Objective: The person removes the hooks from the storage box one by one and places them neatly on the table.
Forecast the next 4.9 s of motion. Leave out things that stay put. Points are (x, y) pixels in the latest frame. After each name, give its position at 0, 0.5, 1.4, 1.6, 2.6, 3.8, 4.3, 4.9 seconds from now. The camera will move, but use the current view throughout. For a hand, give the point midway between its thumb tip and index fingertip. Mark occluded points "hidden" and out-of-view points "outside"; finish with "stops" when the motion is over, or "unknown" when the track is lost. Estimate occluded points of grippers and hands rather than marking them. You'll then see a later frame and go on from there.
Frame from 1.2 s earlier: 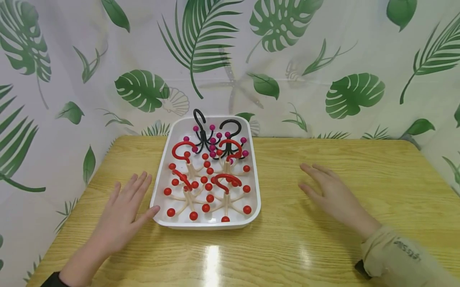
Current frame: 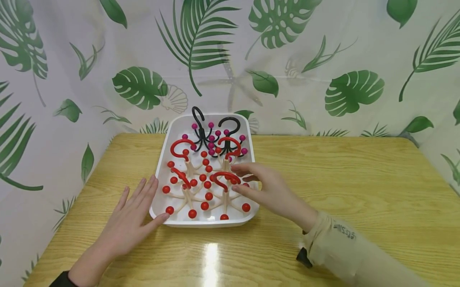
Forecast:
beige multi-prong hook with red top and red balls: (226, 195) (225, 195) (229, 186) (230, 184) (259, 163) (283, 148) (278, 147) (276, 148)
right hand: (239, 175) (231, 174) (234, 164) (234, 161) (266, 136) (287, 128) (284, 126) (282, 127)

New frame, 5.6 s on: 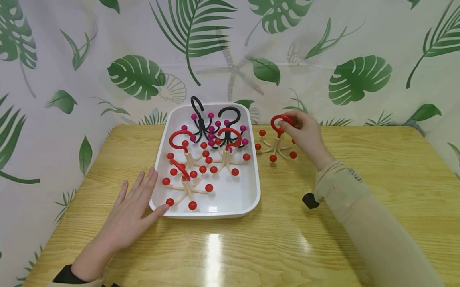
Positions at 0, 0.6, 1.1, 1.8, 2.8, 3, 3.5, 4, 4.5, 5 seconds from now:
beige multi-prong hook with red top and red balls: (226, 154) (226, 154) (226, 154) (226, 154) (226, 153) (226, 153) (226, 153) (228, 149) (231, 145) (238, 138)
right hand: (283, 121) (282, 111) (273, 104) (247, 121) (240, 135) (240, 135) (239, 134) (240, 128) (241, 122) (248, 111)

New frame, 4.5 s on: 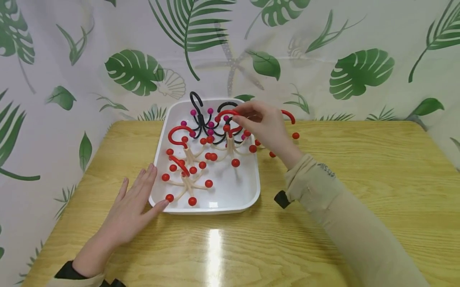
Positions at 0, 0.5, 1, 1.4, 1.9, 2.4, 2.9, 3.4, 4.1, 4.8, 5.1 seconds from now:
beige multi-prong hook with red top and red balls: (231, 141) (238, 134) (256, 127) (270, 122) (292, 119) (314, 119) (332, 121) (336, 127) (332, 136) (327, 140) (326, 140)
right hand: (241, 118) (248, 107) (264, 96) (280, 89) (306, 84) (331, 84) (348, 88) (352, 98) (344, 110) (338, 117) (339, 118)

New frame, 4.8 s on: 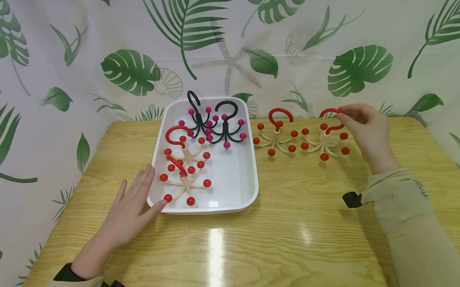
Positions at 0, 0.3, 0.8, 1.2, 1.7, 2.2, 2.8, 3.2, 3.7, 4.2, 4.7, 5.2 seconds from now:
right hand: (336, 114) (337, 115) (338, 117) (338, 115) (341, 106) (327, 101) (291, 104) (261, 114) (230, 126) (205, 150) (193, 163) (189, 166)

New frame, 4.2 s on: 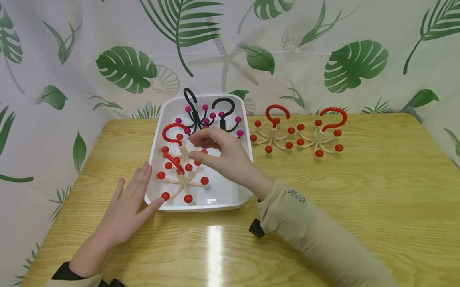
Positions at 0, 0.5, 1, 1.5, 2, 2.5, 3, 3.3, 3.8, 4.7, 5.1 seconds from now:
beige multi-prong hook with red top and red balls: (183, 178) (183, 178) (182, 178) (183, 177) (182, 177) (183, 166) (201, 151) (217, 145) (252, 146) (282, 163) (282, 166)
right hand: (201, 147) (190, 161) (186, 164) (186, 164) (188, 156) (194, 141) (215, 125) (233, 119) (265, 117) (296, 137) (302, 141)

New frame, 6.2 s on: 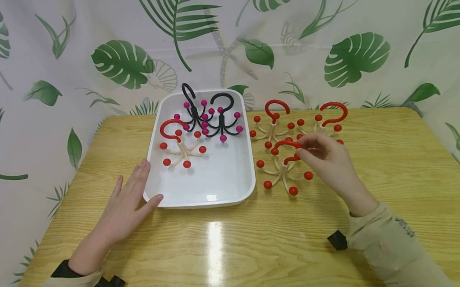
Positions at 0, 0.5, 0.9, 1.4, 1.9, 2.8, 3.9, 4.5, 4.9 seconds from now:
right hand: (298, 146) (299, 147) (298, 146) (297, 143) (286, 131) (239, 98) (227, 90) (226, 98) (226, 97)

